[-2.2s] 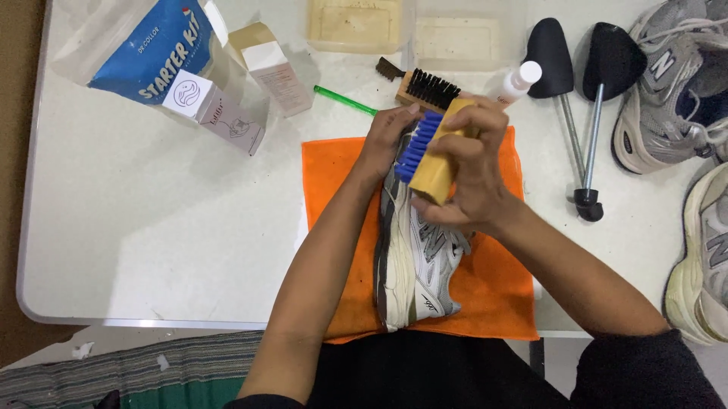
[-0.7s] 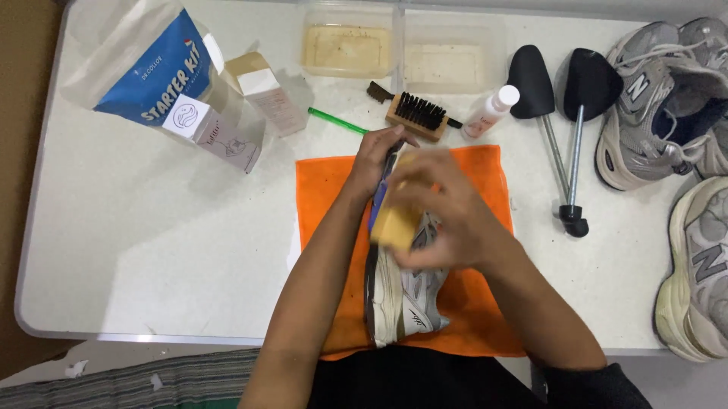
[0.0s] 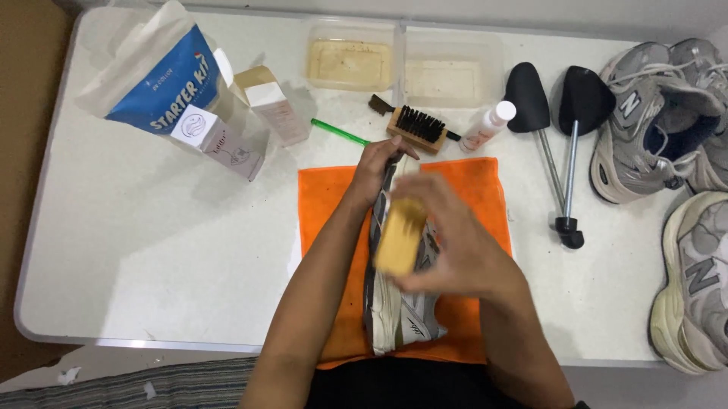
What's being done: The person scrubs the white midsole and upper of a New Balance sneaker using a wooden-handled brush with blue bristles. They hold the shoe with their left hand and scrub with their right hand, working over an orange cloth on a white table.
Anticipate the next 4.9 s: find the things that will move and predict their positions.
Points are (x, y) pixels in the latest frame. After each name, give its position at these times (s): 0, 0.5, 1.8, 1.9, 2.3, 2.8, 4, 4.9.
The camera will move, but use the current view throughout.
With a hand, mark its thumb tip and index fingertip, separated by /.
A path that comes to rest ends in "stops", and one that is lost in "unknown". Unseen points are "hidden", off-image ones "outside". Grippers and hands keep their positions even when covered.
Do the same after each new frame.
wooden brush with blue bristles: (400, 236) (400, 204) (406, 190) (416, 151) (400, 211) (410, 158) (374, 240) (383, 223)
white and grey New Balance sneaker: (405, 278) (406, 266) (406, 264) (406, 262) (405, 275) (407, 262) (405, 304) (406, 290)
left hand: (399, 138)/(417, 154) (401, 145)/(410, 165) (404, 148)/(403, 167) (401, 150)/(400, 167) (410, 146)/(416, 165) (401, 148)/(404, 168) (410, 143)/(420, 159) (410, 144)/(426, 162)
right hand: (391, 285)/(386, 192) (383, 253)/(385, 181) (395, 241)/(395, 158) (395, 195)/(413, 130) (389, 264)/(395, 180) (391, 206)/(419, 142) (374, 293)/(363, 228) (373, 279)/(357, 224)

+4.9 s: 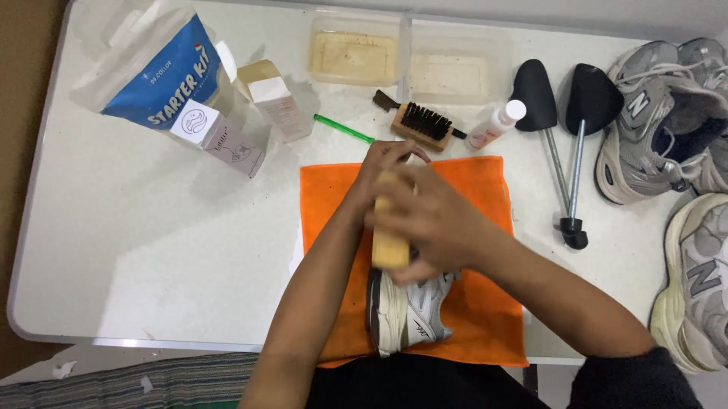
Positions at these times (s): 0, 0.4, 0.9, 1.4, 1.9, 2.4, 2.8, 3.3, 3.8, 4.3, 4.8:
wooden brush with blue bristles: (391, 222) (396, 192) (397, 206) (399, 211) (420, 170) (411, 145) (416, 134) (427, 125) (418, 140) (448, 135) (425, 150)
white and grey New Balance sneaker: (412, 289) (414, 264) (412, 274) (411, 279) (412, 257) (412, 255) (412, 255) (411, 255) (413, 258) (416, 276) (420, 277)
left hand: (418, 140)/(434, 158) (408, 148)/(414, 167) (410, 157)/(412, 171) (418, 145)/(426, 166) (405, 148)/(413, 159) (393, 139)/(406, 129) (397, 136)/(405, 124) (400, 139)/(409, 127) (398, 137)/(407, 121) (391, 165)/(410, 124) (421, 242)/(421, 166)
right hand: (381, 278)/(364, 222) (375, 238)/(372, 192) (383, 253)/(370, 222) (386, 263)/(373, 222) (399, 213)/(401, 166) (405, 163)/(399, 115) (410, 137)/(400, 121) (420, 127)/(417, 106) (414, 129)/(408, 128) (462, 133)/(441, 104) (428, 146)/(413, 121)

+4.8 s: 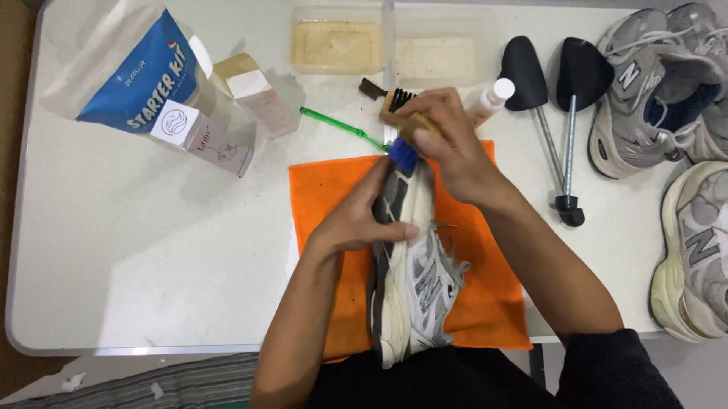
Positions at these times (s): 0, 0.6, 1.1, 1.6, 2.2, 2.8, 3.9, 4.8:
wooden brush with blue bristles: (414, 139) (440, 116) (458, 112) (465, 112) (410, 186) (423, 114) (396, 149) (461, 136)
white and grey New Balance sneaker: (417, 267) (402, 251) (401, 253) (395, 242) (403, 248) (402, 235) (402, 242) (397, 239)
left hand: (415, 232)/(411, 155) (383, 208)/(413, 146) (385, 214)/(418, 150) (358, 194)/(404, 135) (384, 133)/(408, 138) (386, 133)/(407, 142) (382, 136)/(398, 147) (371, 138)/(394, 138)
right hand: (416, 134)/(400, 109) (453, 104)/(422, 94) (460, 94)/(445, 88) (490, 118)/(471, 88) (418, 258)/(386, 190) (404, 142)/(405, 103) (383, 183)/(375, 150) (496, 152)/(473, 96)

